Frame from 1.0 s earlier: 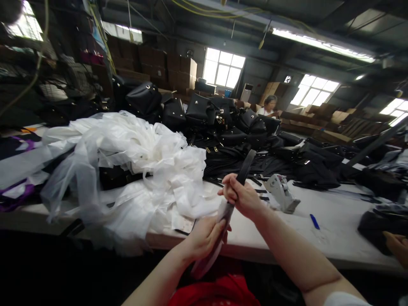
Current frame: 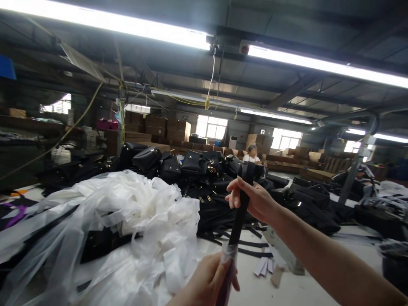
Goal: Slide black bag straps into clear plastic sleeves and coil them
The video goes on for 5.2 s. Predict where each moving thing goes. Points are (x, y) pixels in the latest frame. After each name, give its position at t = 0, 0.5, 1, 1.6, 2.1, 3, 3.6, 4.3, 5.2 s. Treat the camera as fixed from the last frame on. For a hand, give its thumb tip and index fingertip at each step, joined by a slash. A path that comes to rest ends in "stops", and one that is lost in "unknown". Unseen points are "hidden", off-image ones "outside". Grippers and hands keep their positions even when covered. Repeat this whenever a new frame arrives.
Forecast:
black bag straps: (236, 231) (236, 214) (241, 225) (238, 216) (236, 214) (216, 243) (217, 246) (214, 250) (213, 261)
clear plastic sleeve: (224, 276) (230, 252) (230, 267) (229, 257) (228, 255) (212, 262) (214, 263) (213, 255) (213, 264)
left hand: (230, 252)/(237, 284) (232, 230)/(243, 251) (235, 235)/(245, 255) (235, 219)/(245, 237) (233, 216)/(246, 228) (221, 205)/(232, 222) (223, 194)/(231, 207) (218, 186)/(227, 198) (182, 180)/(197, 187)
right hand: (237, 179)/(228, 191) (237, 176)/(225, 192) (252, 150)/(241, 168) (256, 142)/(237, 157) (248, 143)/(234, 154) (229, 178)/(215, 193) (233, 177)/(216, 183) (225, 178)/(216, 190) (222, 201)/(218, 222)

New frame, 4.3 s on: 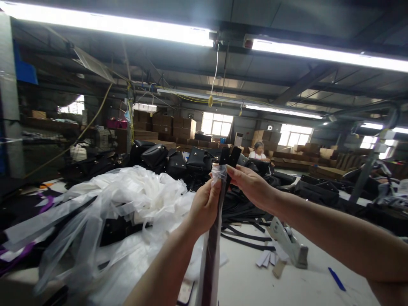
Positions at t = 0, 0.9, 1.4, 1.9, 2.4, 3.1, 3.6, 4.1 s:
black bag straps: (214, 234) (215, 244) (218, 233) (215, 229) (212, 233) (214, 253) (242, 204) hidden
clear plastic sleeve: (213, 238) (215, 247) (215, 247) (212, 242) (210, 242) (212, 261) (242, 204) hidden
left hand: (218, 178)/(227, 190) (186, 173)/(200, 180) (224, 204)/(233, 221) (219, 196)/(229, 211) (219, 189)/(229, 204) (215, 195)/(218, 194) outside (226, 221)/(223, 221)
right hand: (224, 170)/(217, 182) (222, 193)/(219, 212) (236, 161)/(227, 170) (232, 156)/(223, 166) (227, 166)/(229, 179) (207, 249)/(203, 274) (263, 159)/(254, 164) unknown

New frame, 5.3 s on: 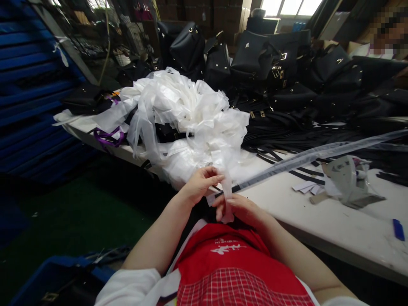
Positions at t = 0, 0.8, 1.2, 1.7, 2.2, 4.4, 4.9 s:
clear plastic sleeve: (226, 194) (226, 204) (216, 198) (195, 211) (243, 211) hidden (205, 205)
left hand: (226, 177)/(221, 177) (236, 187)/(232, 189) (223, 195)/(215, 199) (204, 205)/(204, 212) (237, 211)/(242, 213) unknown
right hand: (227, 202)/(214, 207) (227, 200)/(226, 208) (228, 200)/(225, 201) (238, 159)/(235, 154) (252, 196)/(259, 204) (222, 180)/(222, 173) unknown

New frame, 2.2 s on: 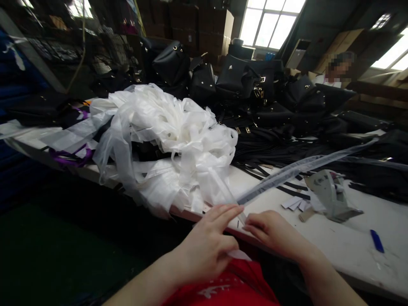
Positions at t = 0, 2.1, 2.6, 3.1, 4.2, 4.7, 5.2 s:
clear plastic sleeve: (237, 252) hidden (190, 266) (198, 223) (204, 246) (212, 254) (212, 249)
right hand: (246, 227)/(253, 237) (211, 206)/(210, 196) unknown

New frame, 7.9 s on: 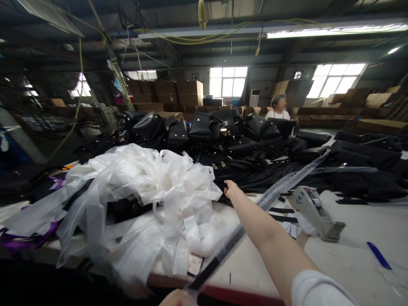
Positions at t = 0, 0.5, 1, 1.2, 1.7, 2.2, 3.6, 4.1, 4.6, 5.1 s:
clear plastic sleeve: hidden hidden (175, 305) (190, 299) (202, 305) outside hidden outside outside outside
black bag straps: hidden (221, 200) (269, 183) (262, 205) (252, 210) (276, 247) (272, 266) (283, 260) (279, 263) (270, 260)

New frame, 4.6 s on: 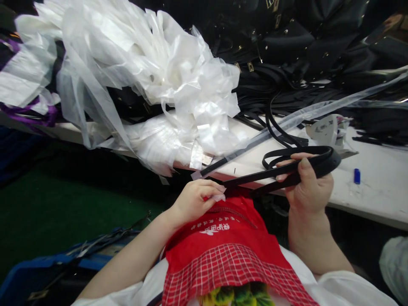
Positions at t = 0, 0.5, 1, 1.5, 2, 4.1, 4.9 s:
clear plastic sleeve: (217, 197) (218, 197) (221, 199) (224, 199) (223, 203) (200, 209) (195, 201)
black bag straps: (312, 162) (303, 158) (266, 167) (299, 176) (293, 180) (236, 139) (243, 137)
left hand: (222, 195)/(227, 198) (219, 197)/(224, 203) (227, 198)/(226, 205) (232, 203)/(224, 207) (232, 207)/(225, 209) (210, 199)/(207, 208) (205, 191)/(205, 198)
right hand: (302, 160)/(294, 157) (284, 162)/(276, 159) (242, 172)/(234, 182) (377, 163)/(302, 173) (340, 174)/(283, 178) (200, 133)/(203, 136) (213, 149)/(210, 146)

